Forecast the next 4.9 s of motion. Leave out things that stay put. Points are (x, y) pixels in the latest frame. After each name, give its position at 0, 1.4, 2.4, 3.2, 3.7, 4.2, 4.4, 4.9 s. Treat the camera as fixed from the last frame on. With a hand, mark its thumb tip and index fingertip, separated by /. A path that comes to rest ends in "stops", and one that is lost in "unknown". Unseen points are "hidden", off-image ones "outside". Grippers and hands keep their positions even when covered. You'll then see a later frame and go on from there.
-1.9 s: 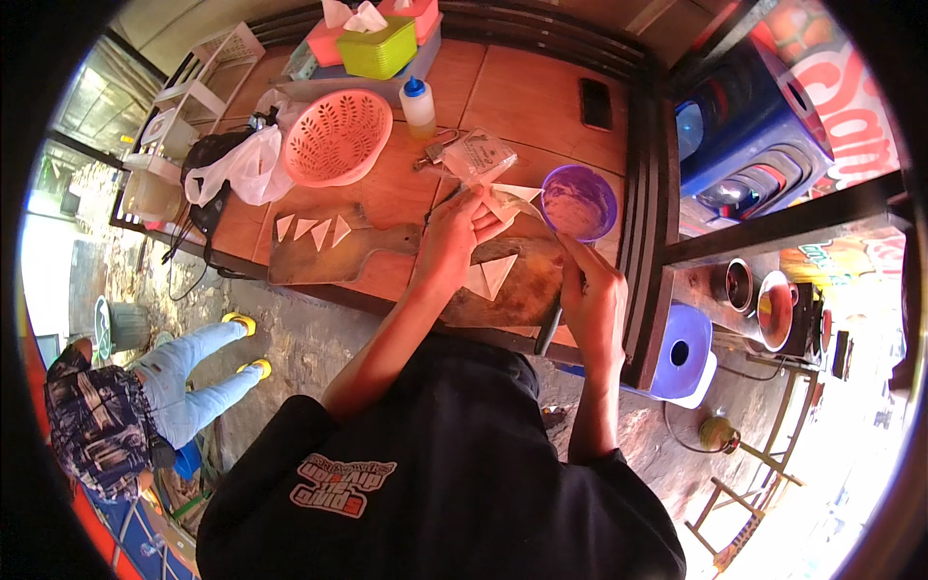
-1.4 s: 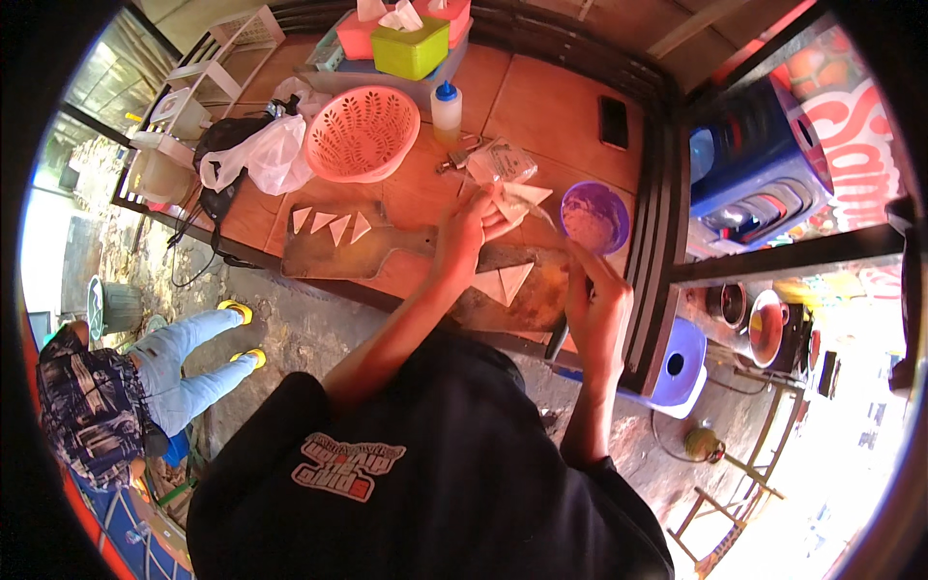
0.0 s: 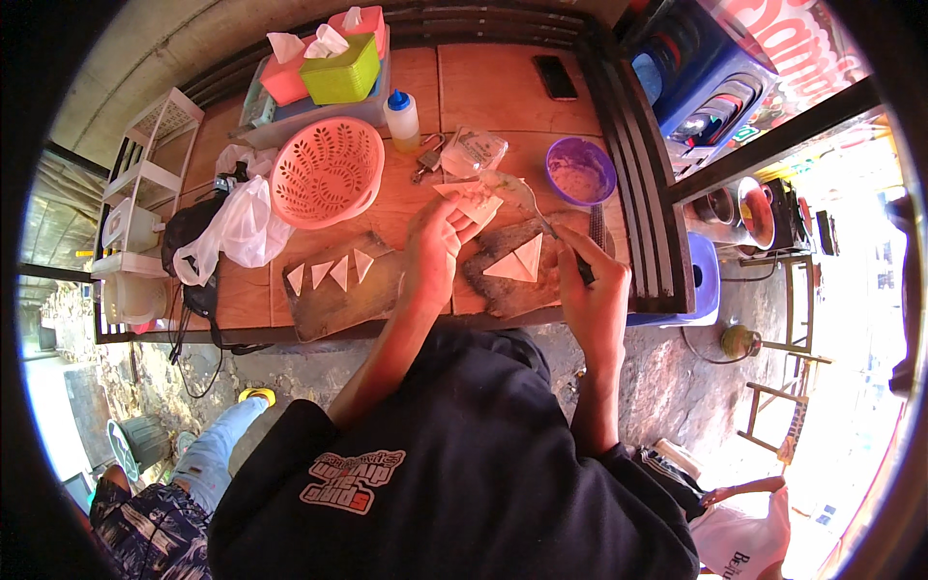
metal spoon: (535, 210) (524, 221) (518, 229) (533, 232) (530, 231) (534, 236) (539, 238) (547, 233)
triangular pastry wrapper: (471, 200) (463, 199) (478, 207) (494, 226) (484, 218) (490, 227) (490, 247) (489, 253)
left hand: (450, 196)/(470, 188) (441, 193)/(461, 173) (450, 199)/(471, 186) (474, 214)/(485, 211) (465, 210)/(475, 201) (470, 218)/(475, 201) (476, 229)/(487, 220) (471, 233)/(483, 227)
right hand: (565, 249)/(558, 229) (552, 262)/(546, 244) (564, 271)/(555, 247) (571, 265)/(558, 239) (563, 265)/(553, 241) (568, 265)/(557, 242) (578, 260)/(566, 241) (582, 253)/(570, 233)

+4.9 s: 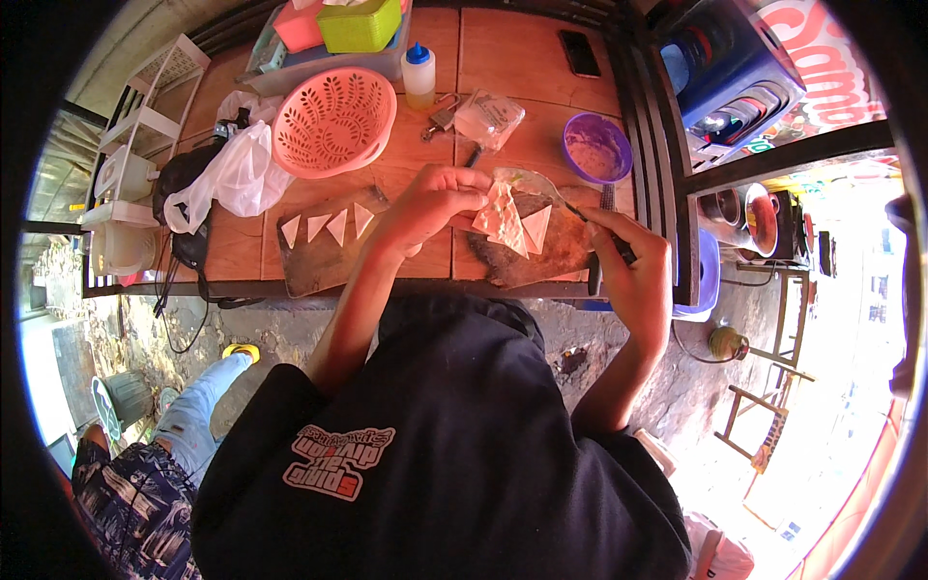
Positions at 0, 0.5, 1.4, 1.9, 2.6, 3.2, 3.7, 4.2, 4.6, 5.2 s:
metal spoon: (566, 203) (571, 205) (563, 203) (559, 205) (564, 192) (553, 205) (565, 200) (590, 202) (613, 202) (584, 206)
triangular pastry wrapper: (500, 217) (504, 214) (504, 193) (503, 193) (508, 203) (507, 182) (500, 170) (500, 164) (505, 169) (495, 164)
left hand: (484, 194)/(496, 190) (490, 193)/(499, 188) (488, 178)/(501, 172) (488, 180)/(504, 170) (490, 184)/(502, 177) (491, 175)/(506, 163) (480, 165)/(492, 152) (475, 167)/(489, 151) (478, 169)/(489, 157) (467, 165)/(483, 149)
right hand: (600, 228)/(590, 206) (605, 234)/(596, 208) (595, 238)/(583, 208) (592, 237)/(582, 209) (605, 230)/(593, 201) (592, 242)/(582, 215) (604, 246)/(597, 218) (617, 244)/(613, 224) (634, 240)/(632, 217) (608, 236)/(604, 217)

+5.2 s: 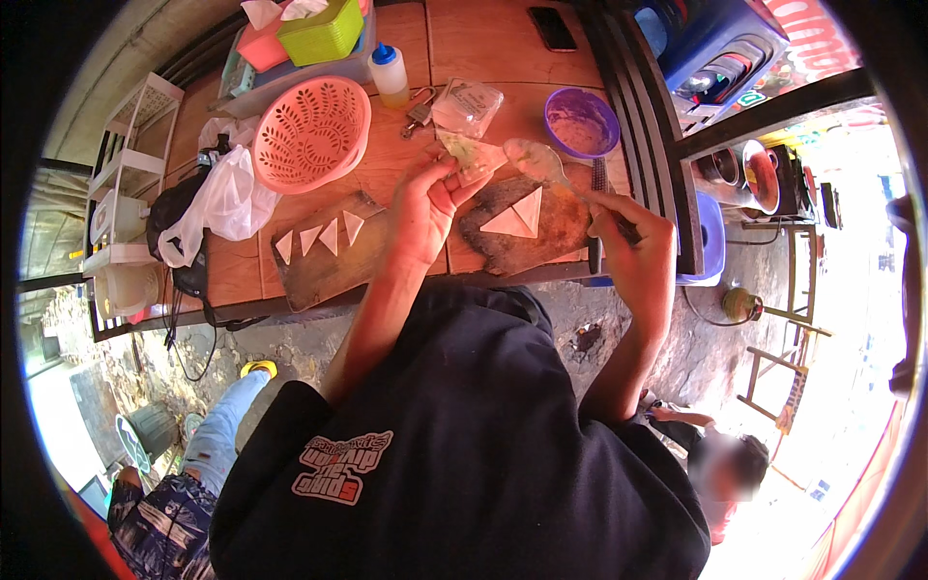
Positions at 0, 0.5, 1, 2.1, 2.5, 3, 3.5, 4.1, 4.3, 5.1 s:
metal spoon: (570, 186) (579, 181) (603, 139) (591, 150) stops
triangular pastry wrapper: (473, 154) (472, 155) (457, 157) (445, 165) (458, 174) (483, 198) (490, 192) (498, 208) (498, 209) (482, 190)
left hand: (444, 159)/(459, 140) (443, 157)/(456, 137) (428, 162)/(438, 145) (402, 153)/(427, 133) (423, 163)/(443, 147) (498, 212)/(497, 179) (495, 201)/(503, 188) (498, 211)/(506, 206) (497, 213)/(506, 210) (463, 205)/(473, 181)
right hand: (599, 214)/(592, 194) (608, 208)/(601, 189) (616, 151)/(617, 146) (499, 204)/(504, 190) (511, 208)/(515, 191) (510, 187)/(512, 171) (511, 196)/(513, 172) (515, 196)/(511, 184) (515, 199)/(514, 183) (485, 218)/(496, 190)

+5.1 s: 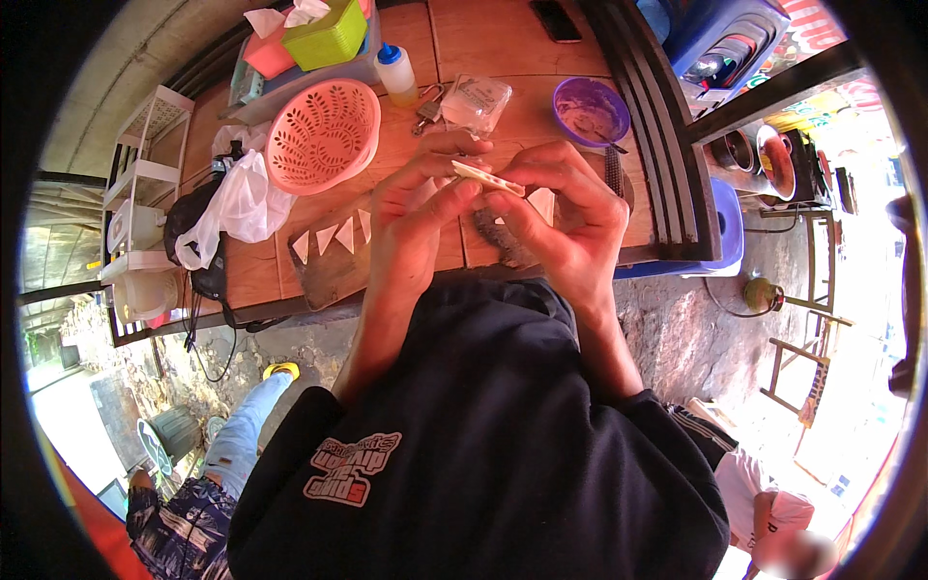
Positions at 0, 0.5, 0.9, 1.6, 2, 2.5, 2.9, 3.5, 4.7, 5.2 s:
triangular pastry wrapper: (487, 177) (493, 176) (544, 160) (530, 167) (532, 170) (529, 187) (520, 197) (507, 213) (467, 200) (488, 201)
left hand: (469, 192)/(477, 169) (473, 193)/(481, 172) (468, 185)/(448, 128) (507, 192)/(500, 164) (501, 191)/(498, 169) (513, 206)/(505, 179) (498, 196)/(492, 160) (500, 221)/(490, 131) (444, 181)/(428, 156) (470, 200)/(473, 186)
right hand: (492, 204)/(501, 176) (505, 200)/(516, 174) (565, 173)/(560, 156) (547, 187)/(540, 172) (538, 192)/(533, 171) (533, 194)/(533, 171) (531, 204)/(559, 137) (504, 242)/(486, 189) (479, 204)/(478, 189) (503, 203)/(504, 194)

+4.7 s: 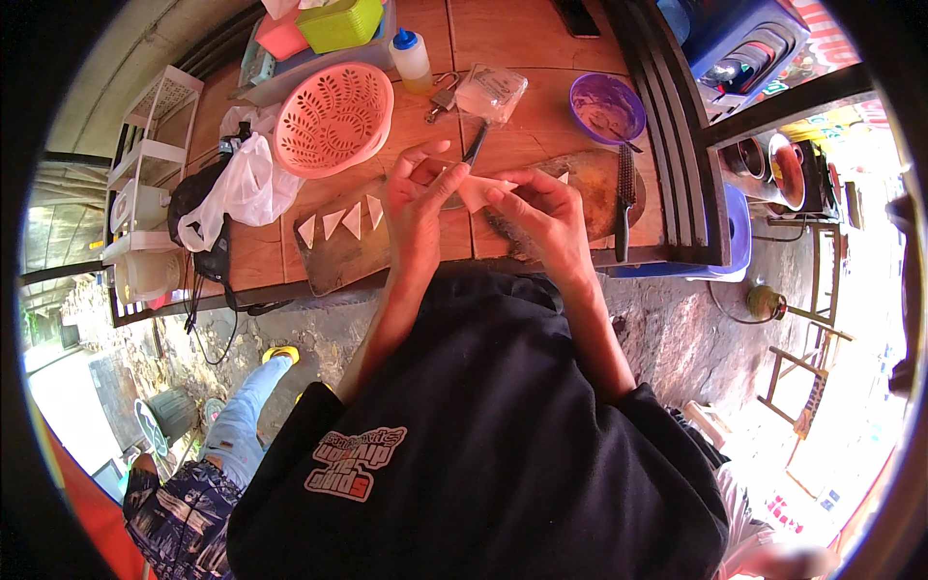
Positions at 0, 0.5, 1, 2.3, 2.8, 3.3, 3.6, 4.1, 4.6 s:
triangular pastry wrapper: (481, 190) (504, 192) (507, 192) (345, 225) (339, 262) (324, 250) stops
left hand: (458, 170)/(443, 144) (485, 190)/(488, 177) (488, 197)/(492, 179) (346, 240)/(340, 235) (350, 266)/(330, 258) (331, 257)/(324, 253) (374, 228)/(373, 230) (518, 212)/(510, 194) (515, 224)/(505, 206)
right hand: (494, 196)/(492, 180) (518, 195)/(520, 186) (522, 190)/(523, 183) (539, 188)/(538, 197) (538, 173)/(531, 188) (542, 185)/(543, 188) (573, 201)/(572, 208) (608, 225)/(629, 212) (618, 152)/(618, 166)

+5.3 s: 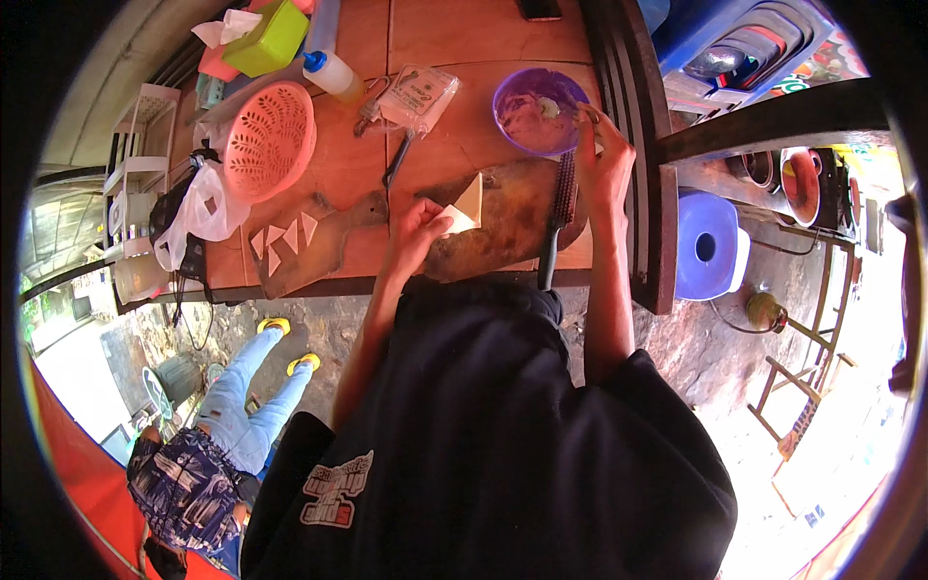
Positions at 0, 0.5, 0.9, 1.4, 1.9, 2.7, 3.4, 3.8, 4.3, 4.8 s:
metal spoon: (568, 112) (583, 124) (583, 124) (586, 120) (586, 114) (556, 136) (548, 137) (553, 134) (564, 129) (424, 186)
triangular pastry wrapper: (455, 220) (454, 220) (436, 219) (446, 154) (482, 114) (481, 114) (486, 115) (489, 114) (471, 127) (405, 153)
left hand: (448, 219)/(444, 217) (446, 215)/(444, 208) (427, 217)/(423, 200) (446, 161)/(453, 146) (529, 158)/(500, 106) (536, 155)/(506, 105) (541, 155)/(508, 109) (539, 152)/(509, 109) (466, 134)/(458, 108) (397, 159)/(407, 142)
right hand: (588, 120)/(585, 111) (514, 183)/(529, 219) (484, 200)/(496, 220) (587, 121)/(587, 142) (590, 118)/(590, 111) (559, 146)/(557, 135) (558, 148)/(557, 139) (573, 143)/(566, 139) (600, 142)/(590, 135) (481, 204)/(476, 181)

